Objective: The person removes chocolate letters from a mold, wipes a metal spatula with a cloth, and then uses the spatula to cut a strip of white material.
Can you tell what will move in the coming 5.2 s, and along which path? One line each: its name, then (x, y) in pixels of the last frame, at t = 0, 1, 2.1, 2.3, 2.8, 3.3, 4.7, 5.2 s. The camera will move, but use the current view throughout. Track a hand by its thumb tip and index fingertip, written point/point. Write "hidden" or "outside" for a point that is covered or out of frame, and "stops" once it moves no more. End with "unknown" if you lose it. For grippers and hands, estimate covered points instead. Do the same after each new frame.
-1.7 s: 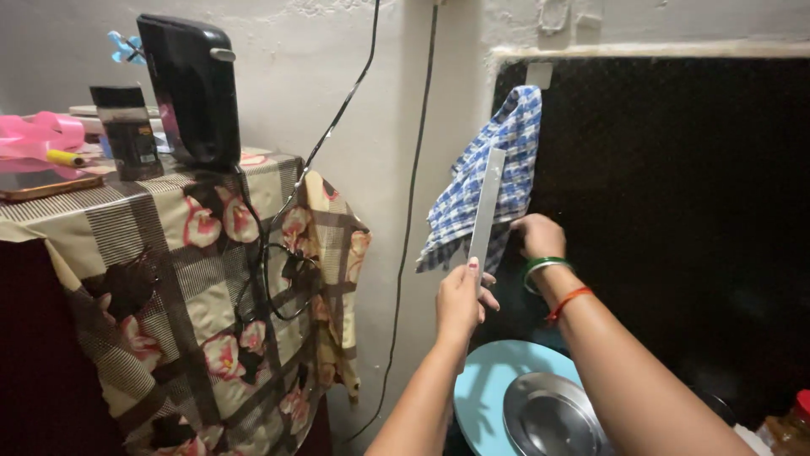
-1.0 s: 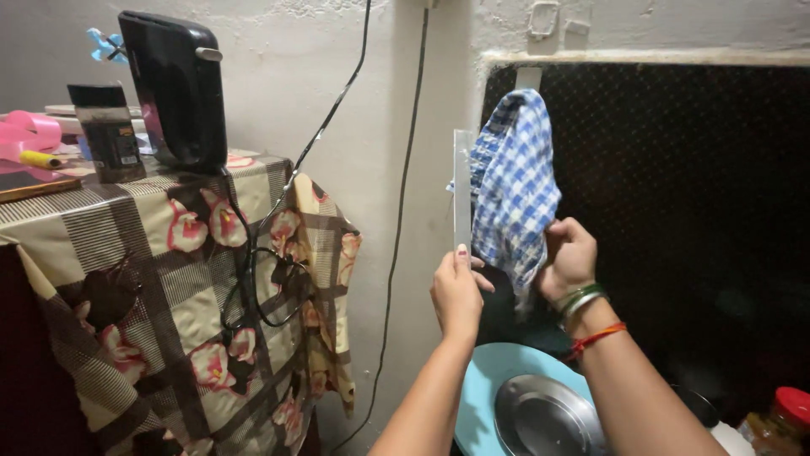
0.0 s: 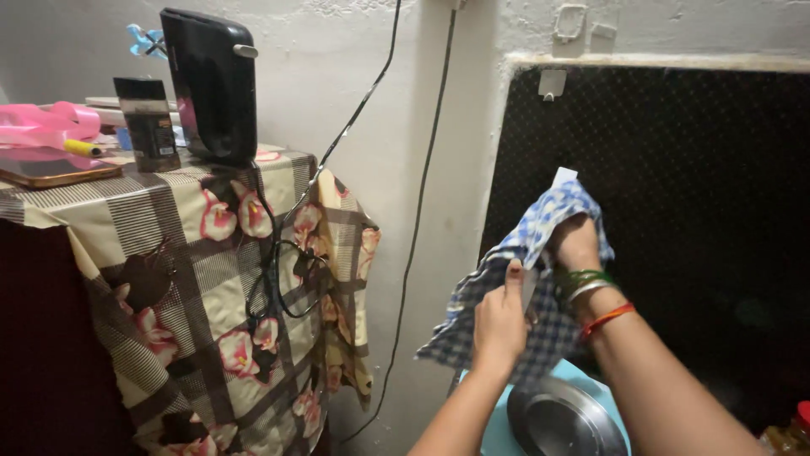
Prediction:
blue and white checkered cloth: (525, 272) (636, 181) (671, 154) (649, 175) (668, 204) (547, 255) (612, 418) (661, 400)
long flat metal ruler: (532, 279) (535, 302) (486, 289) (463, 284) (443, 280) (580, 173) (484, 312) outside
left hand: (513, 263)/(526, 314) (501, 281)/(533, 334) (467, 281)/(478, 294) (445, 281)/(461, 297) (429, 285)/(449, 311) (559, 264)/(554, 274) (374, 178)/(395, 215) (555, 316)/(556, 373)
right hand: (546, 214)/(535, 212) (733, 159)/(718, 177) outside outside (720, 133)/(723, 141) (575, 195)/(560, 199) (614, 343)/(606, 322) (686, 310)/(687, 316)

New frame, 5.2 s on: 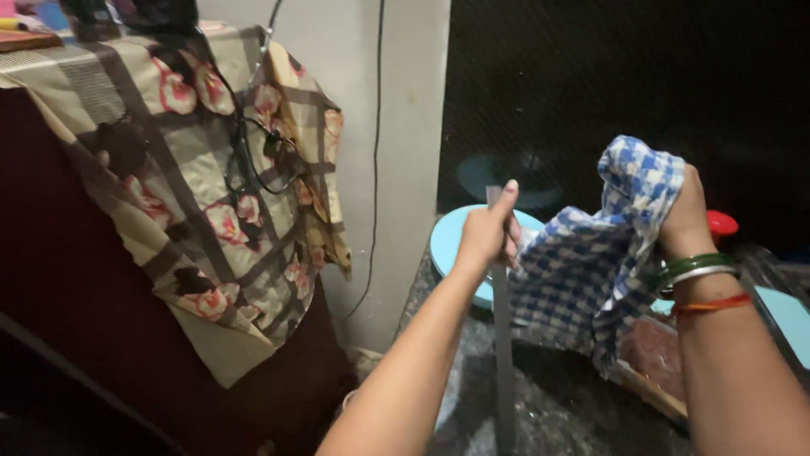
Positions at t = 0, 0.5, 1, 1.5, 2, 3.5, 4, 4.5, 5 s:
blue and white checkered cloth: (601, 253) (621, 267) (640, 270) (678, 268) (726, 297) (741, 358) (728, 357) (739, 329) (749, 294)
long flat metal ruler: (502, 329) (541, 401) (543, 424) outside stops
black-handled metal spatula: hidden hidden hidden outside outside hidden outside (655, 376) (618, 290)
left hand: (510, 185)/(511, 237) (574, 295)/(558, 312) (549, 330)/(549, 308) (583, 372)/(577, 364) (664, 447)/(643, 394) outside outside (579, 367)/(570, 363) (603, 320)/(593, 309)
right hand: (629, 173)/(631, 180) (634, 206)/(638, 184) (661, 201)/(667, 182) (709, 200)/(718, 184) (773, 228)/(784, 213) (787, 283)/(787, 267) (770, 284)/(769, 267) (769, 257)/(754, 248) (641, 286)/(640, 261)

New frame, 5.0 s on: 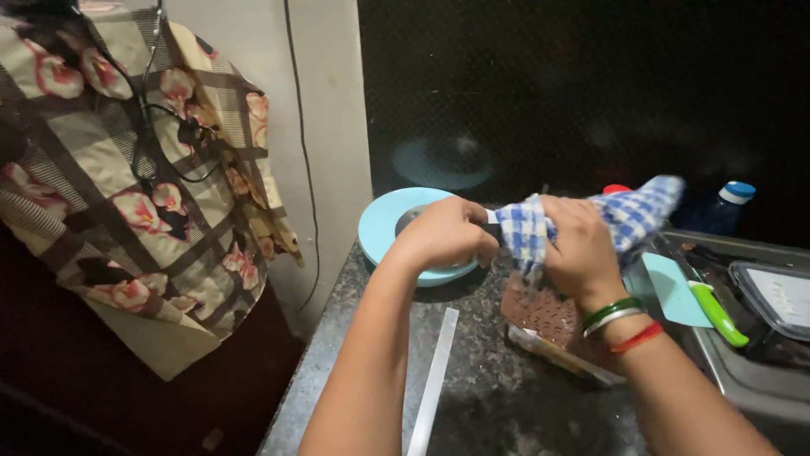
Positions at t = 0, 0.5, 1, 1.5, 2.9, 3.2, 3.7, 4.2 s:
blue and white checkered cloth: (607, 222) (595, 193) (556, 216) (568, 204) (611, 181) (602, 172) (555, 177) (523, 185)
black-handled metal spatula: (496, 228) (492, 222) (494, 198) (511, 143) (496, 310) (498, 336) (498, 356) (498, 356)
left hand: (487, 257)/(484, 250) (478, 250)/(478, 216) (438, 231)/(439, 201) (474, 225)/(465, 203) (455, 342)/(453, 339) (460, 372)/(456, 363) (453, 344)/(438, 313) (528, 149)/(495, 108)
right hand: (522, 225)/(526, 203) (517, 203)/(523, 190) (556, 161)/(560, 150) (670, 125)/(650, 127) (693, 115)/(685, 114) (742, 88)/(677, 78) (627, 66)/(599, 64) (530, 106)/(527, 86)

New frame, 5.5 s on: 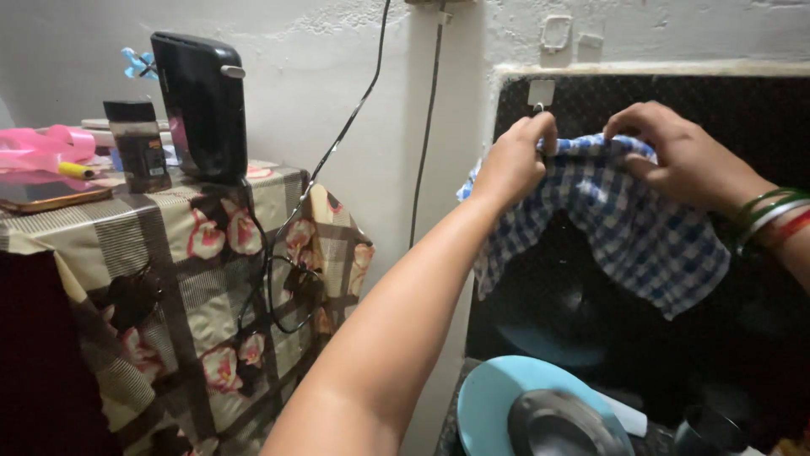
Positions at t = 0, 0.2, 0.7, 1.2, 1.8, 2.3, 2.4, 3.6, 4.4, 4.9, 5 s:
blue and white checkered cloth: (595, 203) (582, 181) (569, 172) (560, 210) (558, 204) (545, 203) stops
small round steel plate: (563, 428) (563, 428) (563, 428) (563, 428) (563, 428) (563, 428) (563, 428) outside outside (577, 449) (587, 450)
left hand: (539, 152)/(549, 140) (527, 152)/(551, 123) (518, 136)/(548, 110) (531, 147)/(541, 124) (545, 201)/(531, 179) (574, 349)/(564, 347) (582, 376)/(568, 373) outside/(528, 421) outside outside/(534, 422) outside/(556, 419)
right hand: (617, 168)/(611, 135) (609, 134)/(582, 116) (586, 125)/(555, 110) (578, 152)/(558, 123) (579, 230)/(576, 199) (663, 355)/(678, 351) (682, 383)/(702, 382) outside outside outside outside

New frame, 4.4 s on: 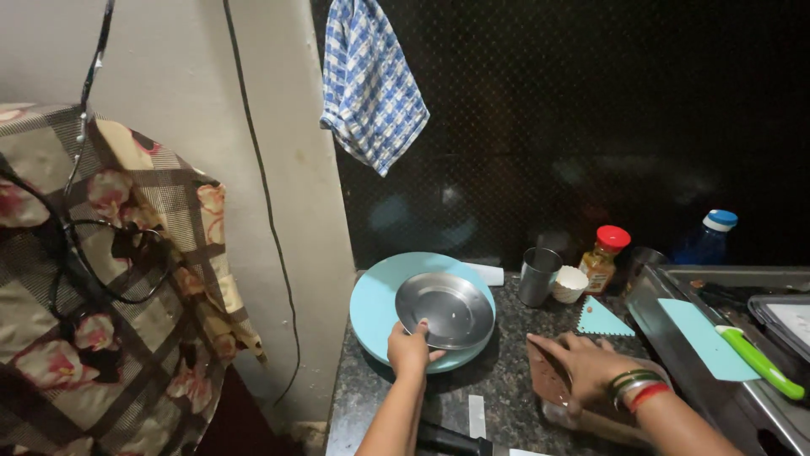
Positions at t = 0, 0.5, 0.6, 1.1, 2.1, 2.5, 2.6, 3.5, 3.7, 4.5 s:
small round steel plate: (444, 312) (446, 298) stops
teal triangular serrated scraper: (600, 319) (600, 319) (600, 319) (600, 319) (600, 319) (600, 319) (600, 319) (598, 305) (599, 308) (729, 322)
left hand: (426, 322)/(417, 321) (454, 306)/(413, 290) (463, 302)/(428, 281) (535, 283)/(518, 255) (529, 274)/(528, 276) (533, 273)/(533, 248) (536, 276)/(534, 244) (547, 286)/(542, 266) (549, 284)/(545, 265) (655, 317)/(646, 318)
right hand: (576, 422)/(531, 336) (565, 306)/(559, 292) (584, 271)/(582, 269) (607, 257)/(602, 240) (597, 306)/(595, 311) (589, 275)/(585, 276) (591, 287)/(589, 288) (585, 326)/(600, 294) (591, 313)/(599, 300) (720, 311)/(723, 301)

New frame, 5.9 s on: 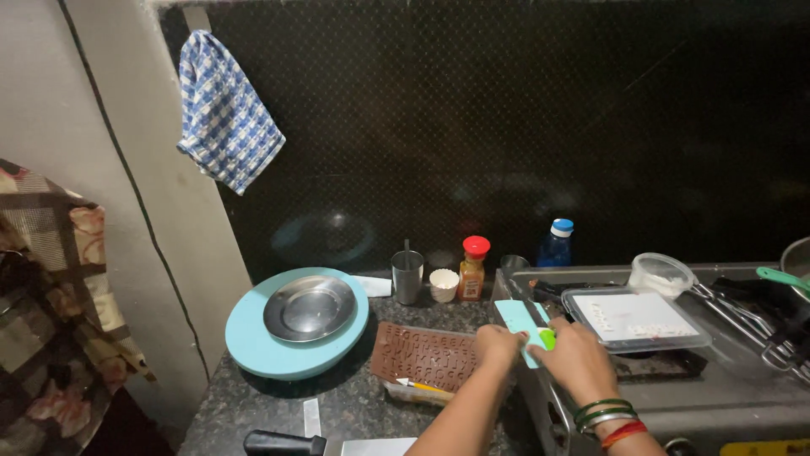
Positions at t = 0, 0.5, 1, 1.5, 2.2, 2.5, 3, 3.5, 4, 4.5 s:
teal triangular serrated scraper: (523, 332) (527, 328) (527, 322) (532, 329) (517, 312) (514, 308) (509, 306) (509, 282) (636, 299) (688, 322)
green-handled knife: (543, 329) (546, 327) (545, 327) (555, 315) (578, 292) (590, 292) (608, 298) (617, 302) (644, 307) (655, 318)
left hand: (525, 334)/(513, 342) (532, 339)/(497, 310) (530, 331)/(501, 308) (531, 329)/(492, 298) (508, 305)/(481, 301) (511, 307)/(486, 301) (493, 294)/(480, 294) (489, 275)/(474, 279) (625, 302)/(625, 312) (653, 306)/(649, 315)
right hand: (535, 347)/(555, 328) (540, 341)/(554, 320) (544, 334)/(552, 319) (552, 326)/(561, 308) (586, 307)/(588, 294) (600, 310)/(598, 294) (619, 314)/(615, 300) (625, 313)/(624, 305) (654, 326)/(657, 303) (713, 335)/(726, 319)

